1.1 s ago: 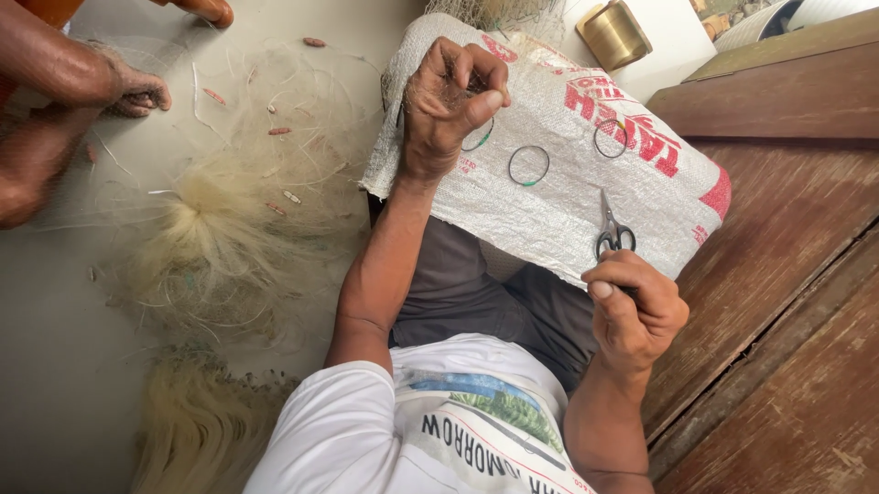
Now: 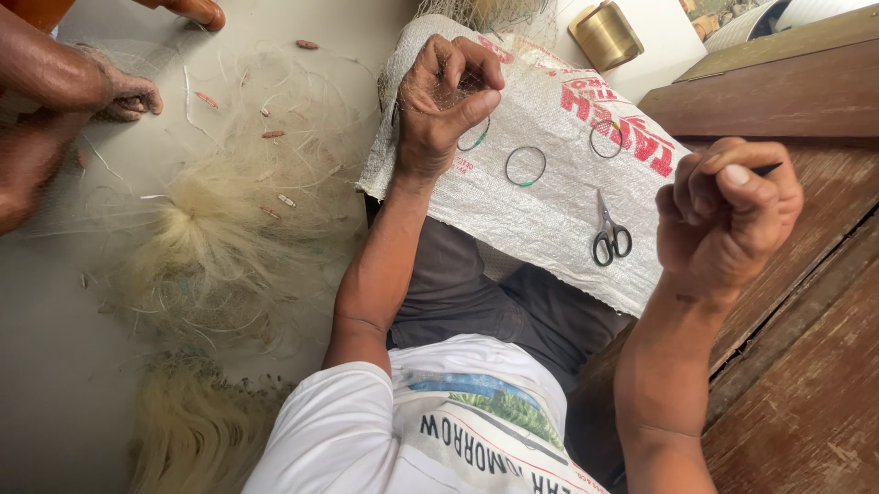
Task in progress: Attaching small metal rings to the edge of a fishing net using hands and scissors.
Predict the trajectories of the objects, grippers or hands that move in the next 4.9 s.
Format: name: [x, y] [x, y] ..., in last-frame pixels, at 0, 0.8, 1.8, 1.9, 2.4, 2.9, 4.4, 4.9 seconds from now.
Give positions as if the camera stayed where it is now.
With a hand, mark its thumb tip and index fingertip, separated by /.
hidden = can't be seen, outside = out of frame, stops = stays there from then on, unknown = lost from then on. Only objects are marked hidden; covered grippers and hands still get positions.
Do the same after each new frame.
thin dark netting needle: [760, 170] [517, 284] [433, 205] [469, 175] [374, 189] [648, 44] [634, 182] [523, 110]
translucent nylon fishing net: [492, 27] [483, 15] [491, 14] [493, 14] [498, 19] [490, 9] [484, 18] [491, 20]
left hand: [492, 103]/[451, 87] [470, 99]/[444, 83] [496, 104]/[466, 96] [496, 103]/[466, 95] [493, 107]/[478, 104] [457, 74]/[461, 94] [455, 71]/[468, 90] [450, 65]/[458, 90]
right hand: [732, 168]/[728, 173] [496, 276]/[480, 256] [421, 199]/[407, 174] [445, 184]/[429, 162] [383, 198]/[381, 174] [650, 52]/[633, 10] [603, 183]/[603, 168] [527, 106]/[511, 104]

